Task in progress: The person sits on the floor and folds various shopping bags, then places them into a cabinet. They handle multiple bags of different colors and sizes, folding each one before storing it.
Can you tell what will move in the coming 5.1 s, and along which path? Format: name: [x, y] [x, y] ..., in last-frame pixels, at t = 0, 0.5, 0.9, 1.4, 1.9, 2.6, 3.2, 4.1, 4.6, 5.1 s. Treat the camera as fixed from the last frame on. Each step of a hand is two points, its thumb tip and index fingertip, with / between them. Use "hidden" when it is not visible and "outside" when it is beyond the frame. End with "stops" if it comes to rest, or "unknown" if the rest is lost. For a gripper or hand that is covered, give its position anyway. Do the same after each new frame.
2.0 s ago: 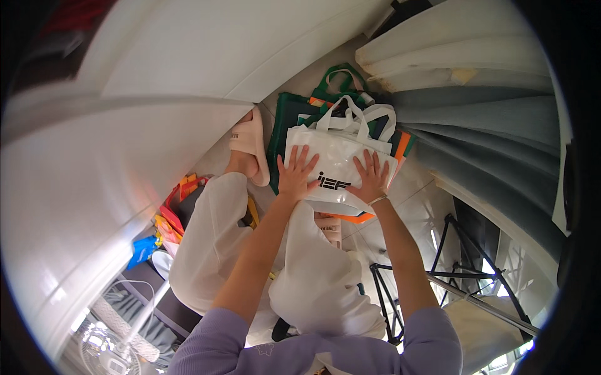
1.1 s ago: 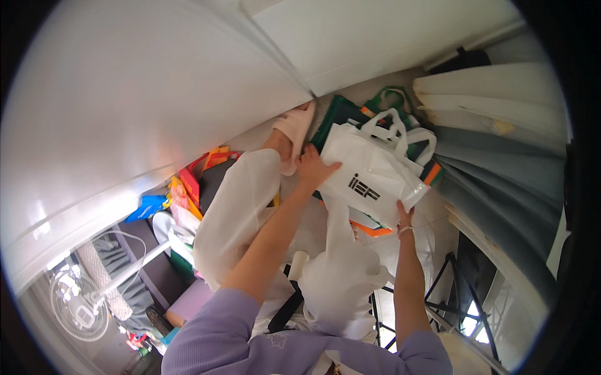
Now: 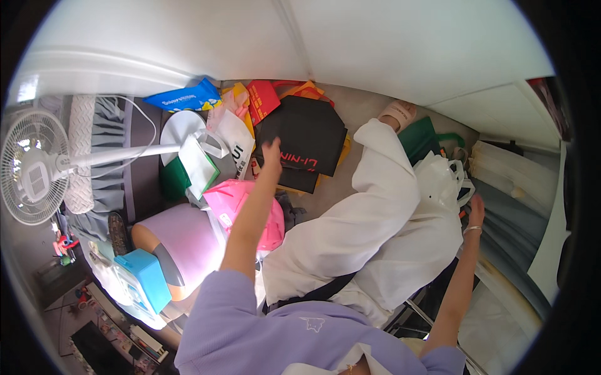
gray tote bag with navy handles: hidden hidden [246, 106] [284, 135] [276, 145] [269, 165] [242, 166] [260, 174] [281, 181] [286, 184]
black Li-Ning bag with red handles: [302, 136] [308, 116] [291, 108] [324, 107] [326, 125] [301, 129] [263, 137] stops
left hand: [282, 136]/[280, 137] [287, 126]/[287, 131] [280, 134]/[281, 132] [269, 129]/[282, 130] [243, 136]/[261, 132] [228, 161]/[238, 155] [278, 186]/[270, 181] [231, 87]/[219, 77] [295, 199]/[290, 186] [275, 161]/[265, 145]
right hand: [472, 199]/[474, 196] [446, 149]/[447, 135] [304, 171]/[310, 130] [304, 162]/[317, 136] [325, 150]/[334, 136] [306, 164]/[305, 149] [279, 189]/[287, 154] [333, 158]/[333, 154] [332, 167]/[333, 163] [326, 173]/[323, 165]

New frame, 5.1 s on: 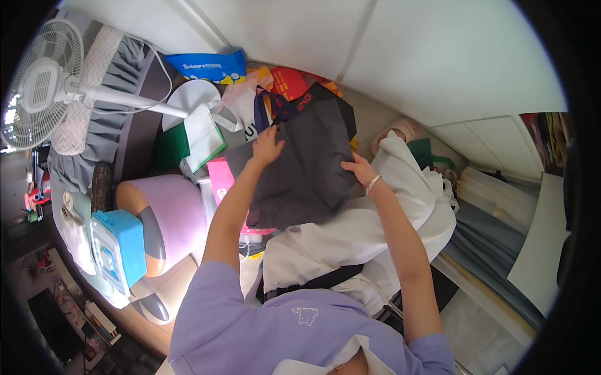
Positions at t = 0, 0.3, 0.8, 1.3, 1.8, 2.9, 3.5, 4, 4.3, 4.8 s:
gray tote bag with navy handles: [296, 169] [313, 157] [312, 140] [296, 129] [284, 121] [278, 167] [276, 163] [294, 155] [300, 149] [305, 126]
left hand: [285, 146]/[277, 129] [290, 118]/[276, 104] [258, 82]/[257, 82] [223, 49]/[225, 53] [200, 43]/[203, 47] [261, 151]/[258, 143] [245, 163]/[237, 169] [268, 158]/[254, 153] [272, 153]/[257, 150] [216, 126]/[213, 126]
right hand: [342, 162]/[338, 155] [357, 168]/[348, 157] [392, 149]/[384, 142] [396, 132]/[397, 126] [380, 145]/[388, 146] [266, 215]/[257, 209] [287, 225]/[283, 213] [288, 199]/[301, 177] [326, 158]/[346, 145] [386, 142]/[385, 132]

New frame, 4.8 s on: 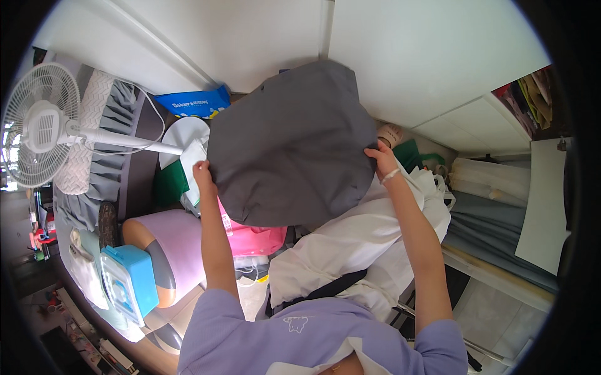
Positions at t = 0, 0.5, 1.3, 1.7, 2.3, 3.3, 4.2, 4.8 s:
gray tote bag with navy handles: [291, 148] [313, 144] [413, 172] [429, 172] [517, 203] [436, 245] [478, 204] [444, 193]
left hand: [209, 159]/[207, 159] [184, 122]/[185, 113] [244, 65]/[244, 61] [330, 34]/[327, 32] [479, 92]/[465, 66] [401, 226]/[426, 222] [451, 240]/[482, 231] [443, 153]/[428, 128]
right hand: [369, 150]/[366, 141] [436, 128]/[427, 124] [536, 175]/[524, 186] [509, 199]/[499, 182] [526, 264]/[527, 253] [444, 302]/[442, 291] [485, 224]/[472, 200] [465, 229]/[457, 211]

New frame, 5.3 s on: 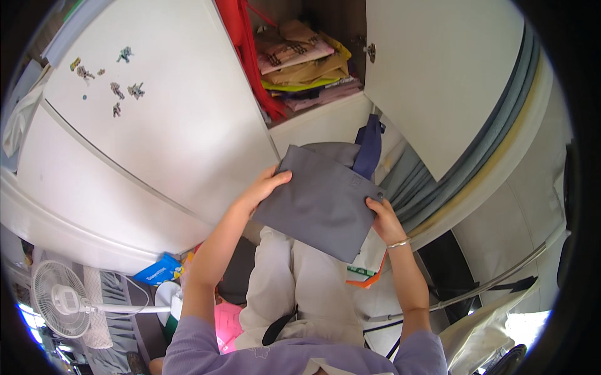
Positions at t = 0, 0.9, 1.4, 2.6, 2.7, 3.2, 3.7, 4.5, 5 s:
gray tote bag with navy handles: [321, 202] [285, 15] [282, 29] [293, 39] [292, 38] hidden hidden hidden hidden
black Li-Ning bag with red handles: [239, 267] [239, 267] [239, 267] [239, 267] [239, 267] [239, 267] [235, 259] [263, 246] [255, 244]
black Li-Ning bag with red handles: [235, 295] [235, 295] [235, 295] [235, 295] [235, 295] [235, 295] [235, 295] [235, 295] [212, 262]
left hand: [290, 171]/[292, 166] [267, 137]/[270, 120] [251, 148]/[255, 135] [198, 268]/[203, 267] [198, 274]/[205, 274] [233, 293]/[232, 294] [238, 282]/[242, 287] [269, 295]/[252, 283] [222, 286]/[222, 284]
right hand: [369, 197]/[362, 191] [313, 23]/[327, 17] [304, 29]/[310, 21] [305, 42]/[303, 30] [312, 41]/[311, 30] [272, 178]/[268, 171] [250, 229]/[246, 222] [279, 241]/[280, 233] [270, 246]/[270, 236]

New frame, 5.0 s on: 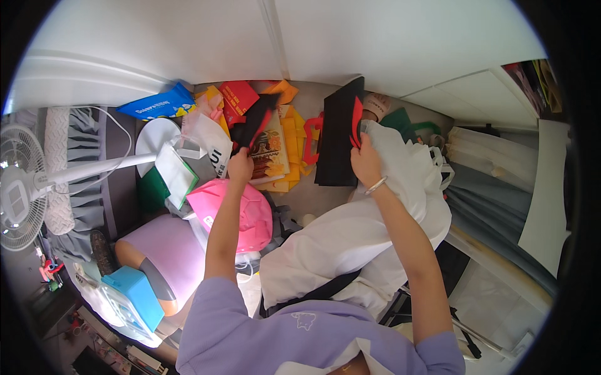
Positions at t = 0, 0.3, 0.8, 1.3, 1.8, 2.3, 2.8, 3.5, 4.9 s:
stack of white shopping bags with iiEF logo: [432, 167] [432, 167] [432, 167] [432, 167] [389, 156] [407, 165] [397, 171] [402, 171] [413, 158]
black Li-Ning bag with red handles: [340, 134] [308, 111] [457, 155] [463, 200] [410, 187] [416, 195] [417, 197] [413, 197] [435, 209]
black Li-Ning bag with red handles: [255, 122] [296, 109] [517, 216] [428, 227] [384, 209] [393, 221] [391, 219] [388, 217] [418, 204]
left hand: [248, 156]/[247, 152] [288, 171]/[283, 154] [351, 192]/[372, 173] [463, 205]/[479, 198] [384, 167]/[374, 161] [404, 185]/[404, 170] [384, 176]/[378, 170] [404, 158]/[387, 162] [406, 153]/[396, 144]
right hand: [356, 148]/[362, 134] [295, 166]/[301, 145] [457, 198]/[424, 163] [462, 242]/[460, 233] [414, 217]/[418, 216] [416, 222]/[412, 219] [416, 224]/[411, 220] [412, 223]/[406, 220] [416, 228]/[411, 222]

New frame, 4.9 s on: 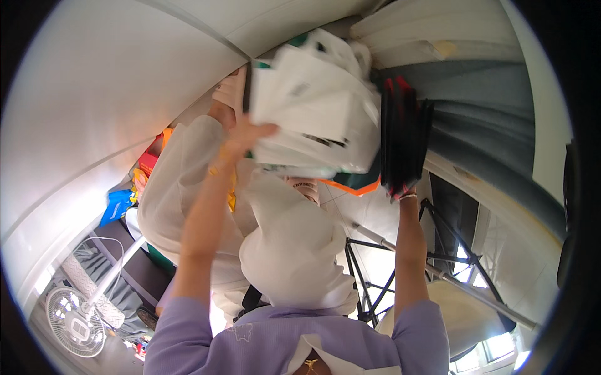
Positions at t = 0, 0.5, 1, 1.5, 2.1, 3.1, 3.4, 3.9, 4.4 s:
stack of white shopping bags with iiEF logo: [315, 114] [235, 100] [346, 127] [342, 133] [335, 137] [332, 136] [332, 140] [341, 144] [345, 149]
black Li-Ning bag with red handles: [411, 139] [357, 139] hidden hidden hidden hidden hidden hidden hidden
black Li-Ning bag with red handles: [391, 141] [328, 170] hidden hidden hidden hidden hidden hidden hidden
left hand: [280, 130]/[274, 120] [156, 142]/[151, 117] [306, 130]/[304, 109] [281, 129]/[282, 128] [299, 164]/[311, 166] [283, 153]/[303, 154] [275, 141]/[294, 141] [293, 82]/[289, 87] [287, 82]/[281, 78]
right hand: [401, 170]/[393, 164] [369, 155]/[378, 149] [406, 159]/[388, 156] [386, 163]/[397, 158] [338, 99]/[345, 91] [316, 65]/[320, 52] [318, 74]/[318, 71] [404, 118]/[398, 120] [417, 147]/[418, 145]

